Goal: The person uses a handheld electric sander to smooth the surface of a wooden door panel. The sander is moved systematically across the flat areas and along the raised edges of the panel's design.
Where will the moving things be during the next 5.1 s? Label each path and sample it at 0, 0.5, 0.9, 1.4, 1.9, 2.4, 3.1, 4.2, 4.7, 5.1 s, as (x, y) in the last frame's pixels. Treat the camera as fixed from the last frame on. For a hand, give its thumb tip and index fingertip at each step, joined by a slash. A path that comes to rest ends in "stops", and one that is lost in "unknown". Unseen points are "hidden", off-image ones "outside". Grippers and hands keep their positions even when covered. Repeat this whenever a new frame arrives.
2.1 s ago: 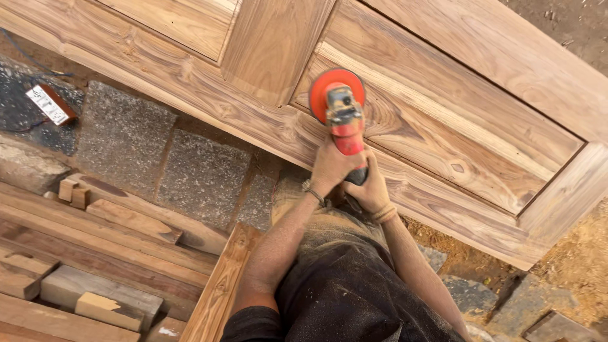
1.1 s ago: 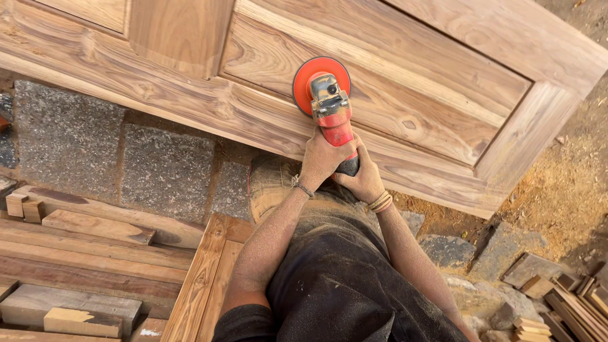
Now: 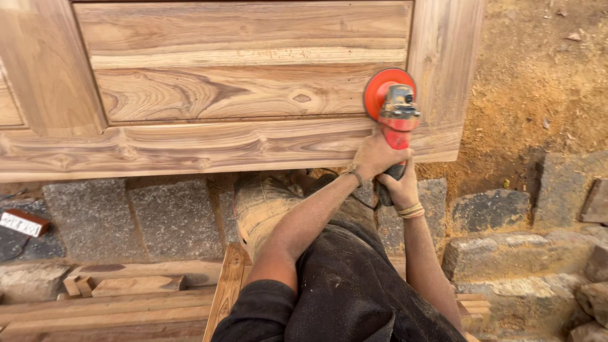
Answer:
red electric disc sander: (397, 119) (332, 121) (167, 126) (207, 133) (365, 131) (350, 127) (144, 99) (176, 101) (231, 106) (269, 105)
left hand: (409, 152)/(380, 135) (345, 157)/(323, 140) (198, 147)/(192, 141) (236, 155)/(229, 148) (382, 162)/(361, 144) (364, 161)/(338, 143) (164, 116)/(158, 116) (203, 117)/(193, 121) (262, 121)/(246, 122) (300, 124)/(280, 122)
right hand: (380, 175)/(395, 151) (319, 182)/(334, 156) (192, 183)/(197, 143) (233, 187)/(241, 152) (356, 188)/(372, 163) (336, 183)/(351, 161) (171, 154)/(184, 122) (202, 157)/(213, 118) (264, 161)/(270, 123) (296, 162)/(305, 126)

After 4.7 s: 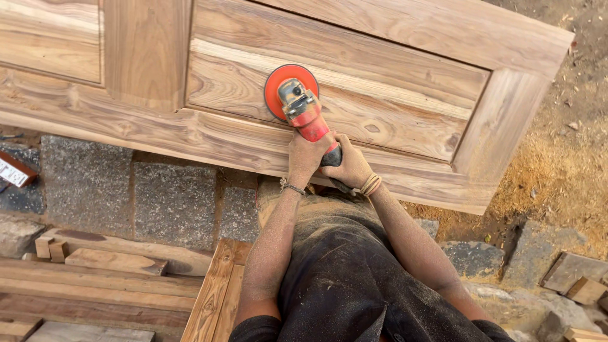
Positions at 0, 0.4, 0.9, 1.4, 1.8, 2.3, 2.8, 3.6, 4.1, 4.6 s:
red electric disc sander: (303, 111) (339, 119) (384, 127) (432, 137) (456, 139) (408, 121) (263, 94) (365, 120) (457, 145) (357, 102)
left hand: (333, 133)/(311, 129) (368, 144)/(342, 136) (410, 156)/(380, 143) (448, 169)/(416, 148) (467, 173)/(435, 152) (420, 154)/(389, 136) (285, 122)/(269, 112) (386, 149)/(364, 134) (463, 178)/(439, 156) (374, 132)/(357, 123)
right hand: (322, 170)/(333, 135) (351, 177)/(364, 145) (386, 184)/(401, 155) (417, 191)/(433, 170) (432, 188)/(445, 174) (388, 174)/(405, 153) (268, 155)/(287, 128) (360, 177)/(380, 152) (431, 191)/(446, 177) (349, 163)/(367, 138)

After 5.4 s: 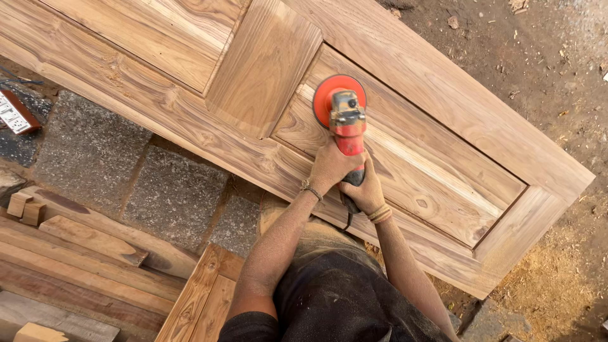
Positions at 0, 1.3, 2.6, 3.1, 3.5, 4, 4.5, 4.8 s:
red electric disc sander: (348, 124) (452, 197) (434, 163) (349, 112) (362, 113) (381, 106) (433, 144) (473, 168)
left hand: (365, 153)/(343, 136) (467, 231)/(438, 207) (437, 197)/(415, 178) (368, 140)/(343, 124) (375, 144)/(353, 129) (399, 140)/(369, 127) (448, 177)/(417, 159) (486, 201)/(454, 180)
right hand: (337, 182)/(356, 150) (437, 247)/(457, 219) (408, 211)/(419, 194) (341, 170)/(356, 146) (342, 167)/(360, 147) (367, 165)/(386, 140) (417, 196)/(436, 174) (455, 216)/(471, 197)

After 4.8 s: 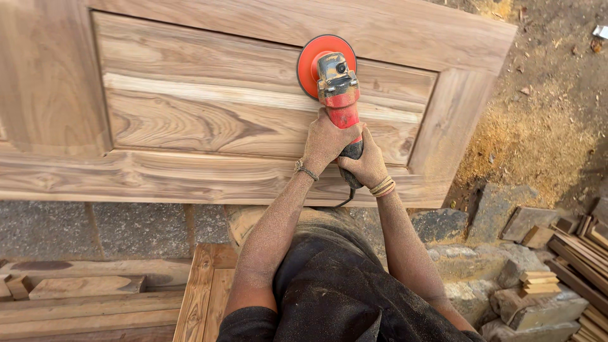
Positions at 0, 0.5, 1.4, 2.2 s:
red electric disc sander: (339, 94) (436, 115) (247, 105) (312, 124)
left hand: (363, 127)/(331, 115) (450, 150)/(420, 129) (268, 136)/(255, 129) (337, 156)/(316, 140)
right hand: (336, 158)/(352, 127) (415, 172)/(425, 152) (254, 172)/(269, 140) (320, 188)/(335, 152)

